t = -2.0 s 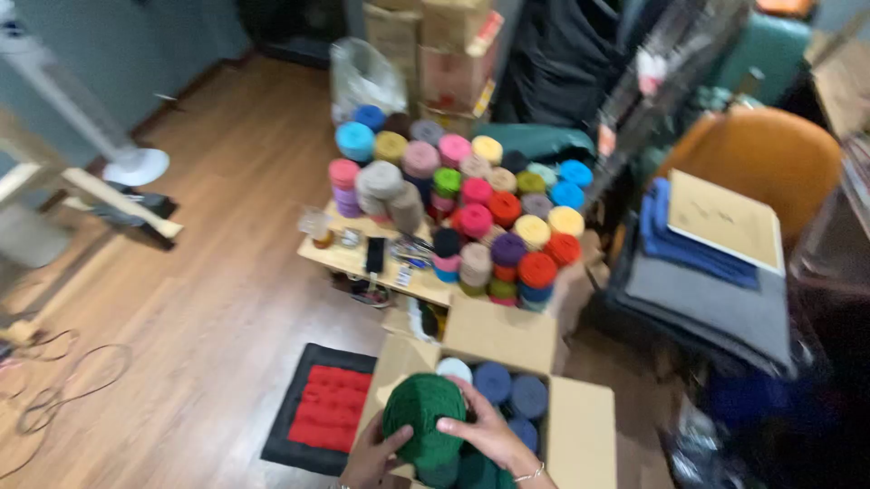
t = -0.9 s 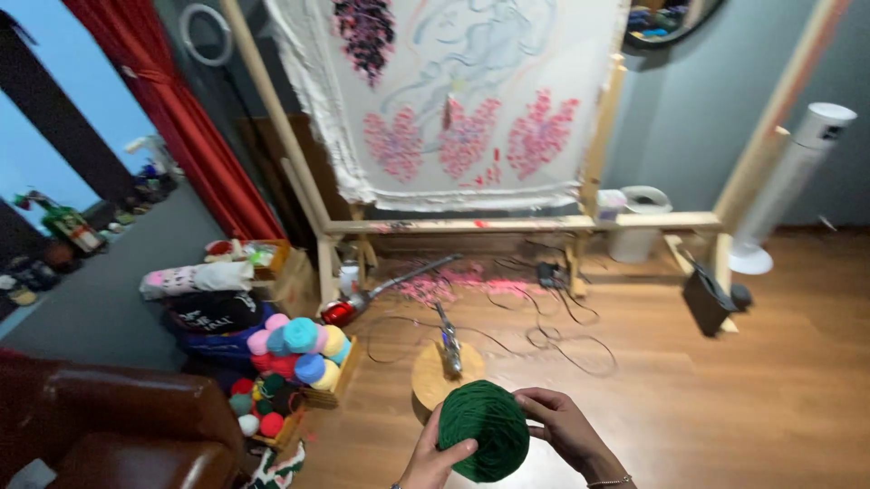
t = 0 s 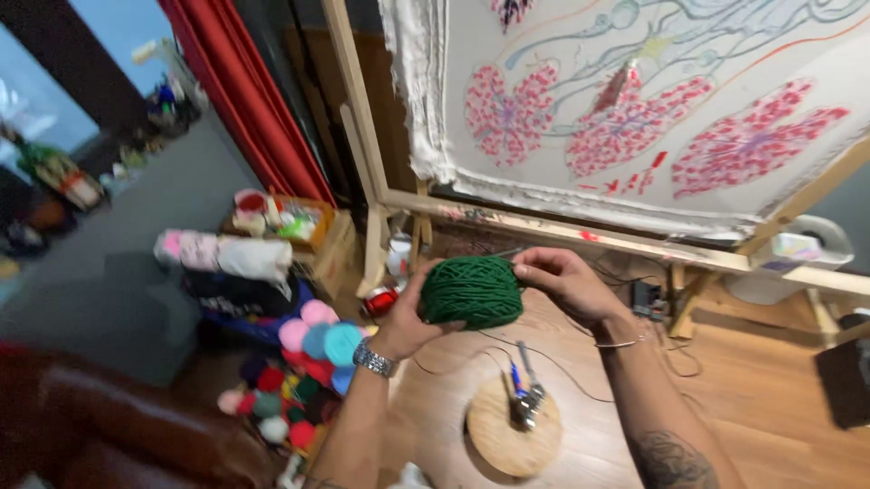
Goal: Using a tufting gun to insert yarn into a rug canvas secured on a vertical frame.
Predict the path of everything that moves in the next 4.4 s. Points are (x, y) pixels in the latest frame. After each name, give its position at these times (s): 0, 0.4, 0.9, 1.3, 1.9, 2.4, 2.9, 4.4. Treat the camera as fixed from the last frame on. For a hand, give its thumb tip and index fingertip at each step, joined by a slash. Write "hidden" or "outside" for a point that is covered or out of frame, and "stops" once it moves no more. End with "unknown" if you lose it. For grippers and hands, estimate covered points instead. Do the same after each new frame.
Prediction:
dark green yarn ball: (472, 292) (447, 222) (473, 156) (473, 141) (472, 136) (471, 159) (491, 222) (508, 336)
left hand: (460, 328)/(442, 261) (432, 243)/(422, 200) (462, 173)/(455, 132) (463, 158)/(461, 114) (459, 153)/(461, 109) (457, 149)/(463, 140) (458, 186)/(472, 189) (484, 349)/(508, 314)
right hand: (519, 270)/(510, 269) (503, 177)/(500, 180) (511, 112)/(510, 115) (510, 104)/(511, 109) (513, 104)/(515, 107) (526, 130)/(526, 126) (513, 213)/(496, 213) (494, 361)/(546, 324)

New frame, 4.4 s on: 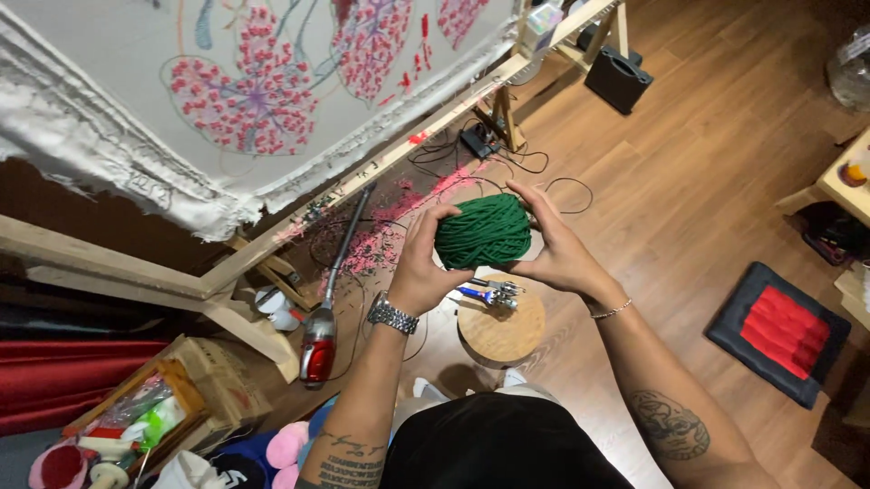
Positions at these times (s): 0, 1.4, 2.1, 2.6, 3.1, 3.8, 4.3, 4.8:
dark green yarn ball: (483, 231) (600, 282) (571, 231) (539, 212) (510, 188) (441, 187) (476, 209) (474, 152)
left hand: (472, 268)/(457, 212) (551, 260)/(557, 246) (513, 202)/(539, 235) (504, 190)/(541, 210) (471, 174)/(516, 183) (411, 182)/(435, 182) (440, 199)/(448, 212) (456, 167)/(425, 153)
right hand: (499, 267)/(506, 180) (626, 232)/(619, 231) (572, 238)/(566, 194) (549, 242)/(543, 224) (578, 223)/(573, 222) (815, 189)/(819, 191) outside (866, 204)/(867, 207)

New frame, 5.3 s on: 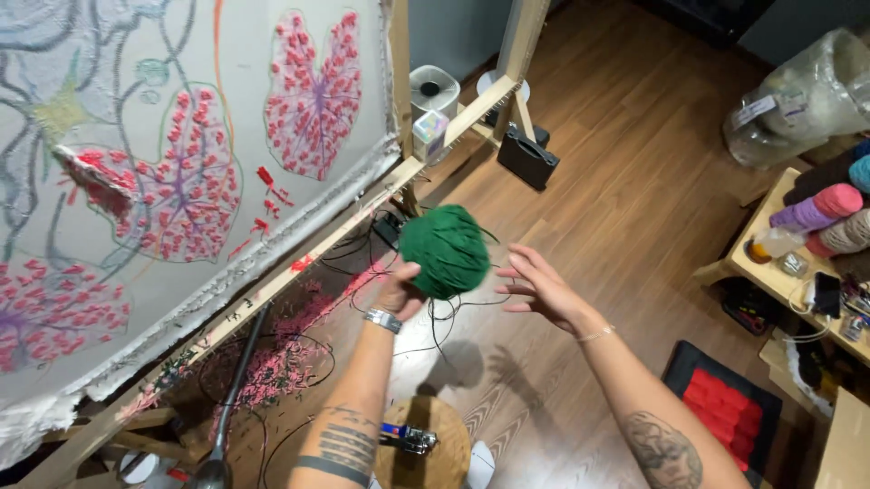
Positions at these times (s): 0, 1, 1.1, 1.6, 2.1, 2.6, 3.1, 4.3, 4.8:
dark green yarn ball: (443, 251) (477, 261) (494, 276) (515, 318) (516, 343) stops
left hand: (416, 266)/(433, 239) (367, 349)/(370, 357) (373, 358)/(374, 366) (395, 365)/(395, 365) (422, 366)/(421, 365) (291, 341)/(291, 341) (230, 336)/(224, 338) (238, 271)/(243, 279) (209, 304)/(209, 310)
right hand: (515, 258)/(507, 248) (517, 294)/(503, 294) (530, 313)/(514, 314) (535, 351)/(526, 355) (548, 381)/(546, 379) (557, 313)/(554, 315) (602, 280)/(593, 286) (648, 285)/(644, 291) unknown

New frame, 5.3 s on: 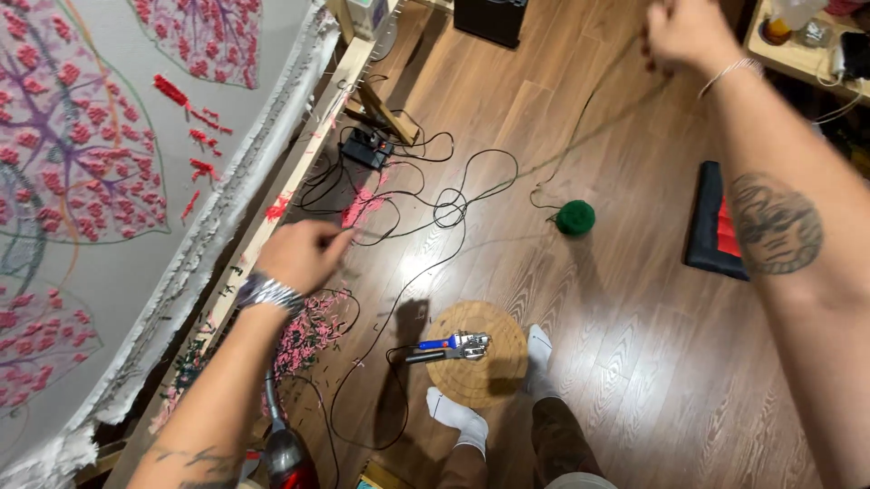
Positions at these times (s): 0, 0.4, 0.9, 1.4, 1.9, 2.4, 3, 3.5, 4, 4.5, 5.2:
metal tufting gun with blue handle: (464, 346) (464, 346) (464, 346) (464, 346) (464, 346) (452, 345) (332, 400) outside outside outside outside
left hand: (351, 236)/(339, 236) (443, 197)/(436, 193) (347, 216)/(345, 211) (437, 191)/(434, 186) (433, 333)/(422, 307) (447, 366)/(438, 359) (278, 402)/(275, 388) (160, 307)/(170, 309) (257, 279)/(261, 316) (278, 275)/(284, 250) (320, 305)/(321, 271)

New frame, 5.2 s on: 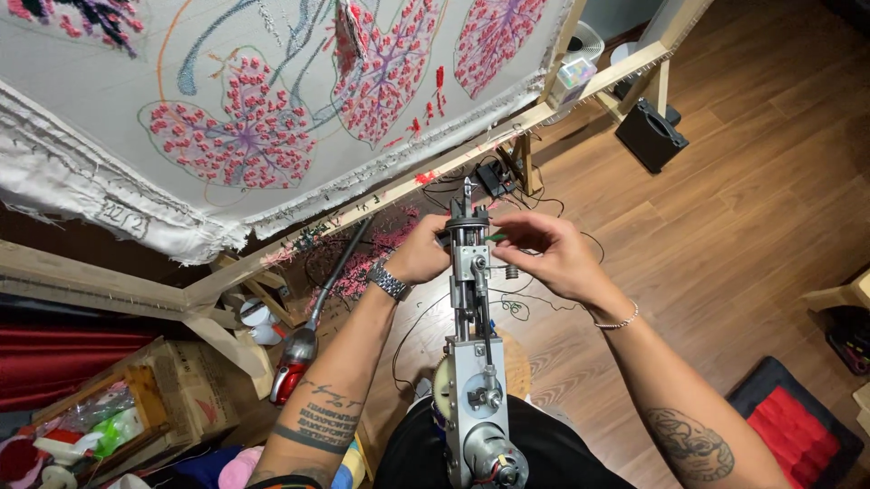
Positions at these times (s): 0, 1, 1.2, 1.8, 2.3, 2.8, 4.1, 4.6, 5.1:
metal tufting gun with blue handle: (474, 346) (463, 333) (452, 283) (439, 271) (435, 268) (437, 272) (453, 324) (446, 353) (447, 356)
left hand: (474, 251)/(489, 233) (452, 218)/(450, 215) (427, 189)/(423, 198) (425, 183)/(410, 207) (422, 182)/(409, 207) (425, 185)/(412, 211) (430, 202)/(453, 208) (473, 209)/(471, 225) (483, 233)/(495, 229)
right hand: (501, 246)/(497, 233) (549, 218)/(544, 240) (540, 232)/(532, 233) (506, 254)/(499, 246) (513, 246)/(507, 240) (514, 242)/(507, 236) (511, 244)/(504, 230) (507, 239)/(500, 234) (499, 231)/(491, 220)

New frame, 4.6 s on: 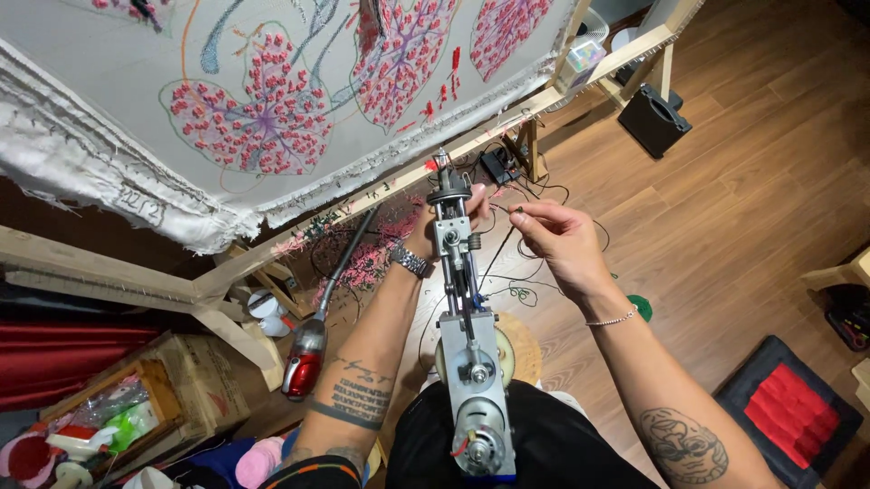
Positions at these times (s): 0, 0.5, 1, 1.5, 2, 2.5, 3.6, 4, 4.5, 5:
left hand: (481, 190)/(479, 207) (492, 212)/(504, 208) (485, 217)/(487, 215) (482, 219)/(485, 220) (481, 222)/(483, 222) (466, 211)/(474, 217) (467, 215)/(474, 223) (469, 215)/(473, 228) (467, 239)/(472, 215) (465, 227)/(472, 223)
right hand: (517, 217)/(510, 212) (510, 208)/(502, 198) (511, 221)/(503, 206) (516, 218)/(516, 215) (530, 196)/(525, 218) (501, 255)/(513, 242) (485, 248)/(509, 237) (484, 246)/(486, 222) (481, 246)/(463, 227) (479, 216)/(465, 225)

